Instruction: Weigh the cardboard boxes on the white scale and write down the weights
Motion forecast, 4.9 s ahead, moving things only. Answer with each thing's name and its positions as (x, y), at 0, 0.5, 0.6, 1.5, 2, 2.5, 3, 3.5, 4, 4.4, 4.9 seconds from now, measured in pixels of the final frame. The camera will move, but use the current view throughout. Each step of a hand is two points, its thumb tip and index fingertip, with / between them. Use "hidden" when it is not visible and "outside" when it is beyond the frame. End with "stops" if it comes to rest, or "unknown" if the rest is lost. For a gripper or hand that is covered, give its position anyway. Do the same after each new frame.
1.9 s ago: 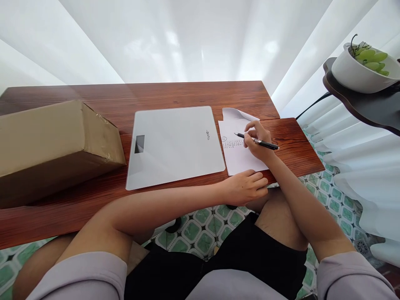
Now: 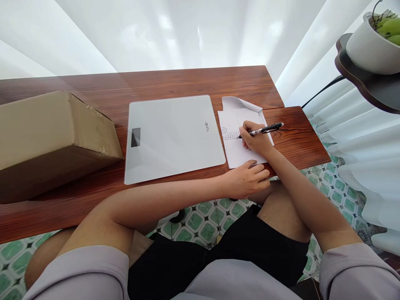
black pen: (261, 131) (261, 130) (261, 130) (262, 129) (266, 128) (249, 127) (242, 132) (251, 124) stops
left hand: (255, 185)/(263, 183) (255, 186)/(264, 182) (255, 186)/(264, 183) (256, 185)/(264, 183) (257, 184)/(264, 182) (257, 184)/(264, 182) (256, 184)/(263, 183) (259, 188)/(257, 188) (237, 181)/(233, 180) (159, 165)/(172, 163) (73, 167)/(93, 165)
right hand: (239, 128)/(247, 137) (240, 128)/(246, 137) (239, 128)/(247, 137) (239, 129)/(247, 137) (248, 117)/(251, 119) (255, 122)/(248, 113) (246, 116)/(244, 116) (226, 118)/(228, 129) (226, 116)/(228, 127) (216, 121)/(223, 131) (210, 128)/(220, 136)

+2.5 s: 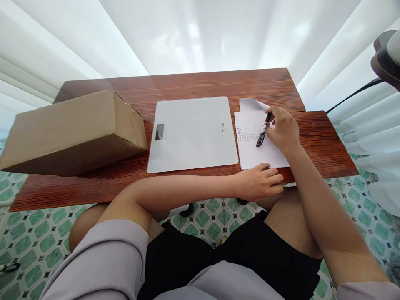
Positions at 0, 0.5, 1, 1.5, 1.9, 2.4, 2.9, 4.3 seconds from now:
black pen: (264, 129) (257, 134) (267, 129) stops
brown cardboard box: (78, 133) (78, 133) (78, 133) (78, 133) (78, 133) (78, 133) (78, 133) (90, 136)
left hand: (269, 188)/(277, 188) (268, 188)/(275, 188) (271, 193)/(268, 192) (248, 181)/(244, 180) (178, 157)/(189, 156) (112, 151)/(126, 151) (36, 151)/(46, 131) (4, 145)/outside
right hand: (272, 124)/(265, 115) (263, 118)/(260, 118) (241, 119)/(243, 130) (242, 117)/(243, 128) (232, 121)/(238, 132) (225, 127)/(234, 136) (232, 126)/(236, 137) (98, 124)/(120, 108)

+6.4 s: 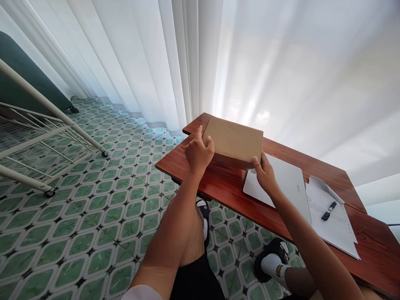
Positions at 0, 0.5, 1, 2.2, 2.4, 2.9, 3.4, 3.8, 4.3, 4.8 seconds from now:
brown cardboard box: (233, 142) (249, 142) (275, 146) (300, 171) (299, 172) (297, 173) (296, 174) (296, 175) (296, 176) (298, 177)
left hand: (208, 138)/(201, 127) (222, 139)/(219, 128) (258, 153)/(247, 130) (279, 183)/(268, 156) (277, 184)/(268, 158) (276, 185)/(268, 160) (275, 187)/(266, 161) (274, 187)/(266, 162) (274, 188)/(266, 161) (277, 189)/(267, 159)
right hand: (254, 156)/(256, 145) (262, 165)/(274, 145) (286, 174)/(302, 153) (310, 198)/(327, 179) (308, 199)/(325, 180) (307, 200)/(324, 181) (306, 200)/(321, 183) (306, 201)/(320, 184) (306, 202)/(321, 184) (306, 204)/(327, 184)

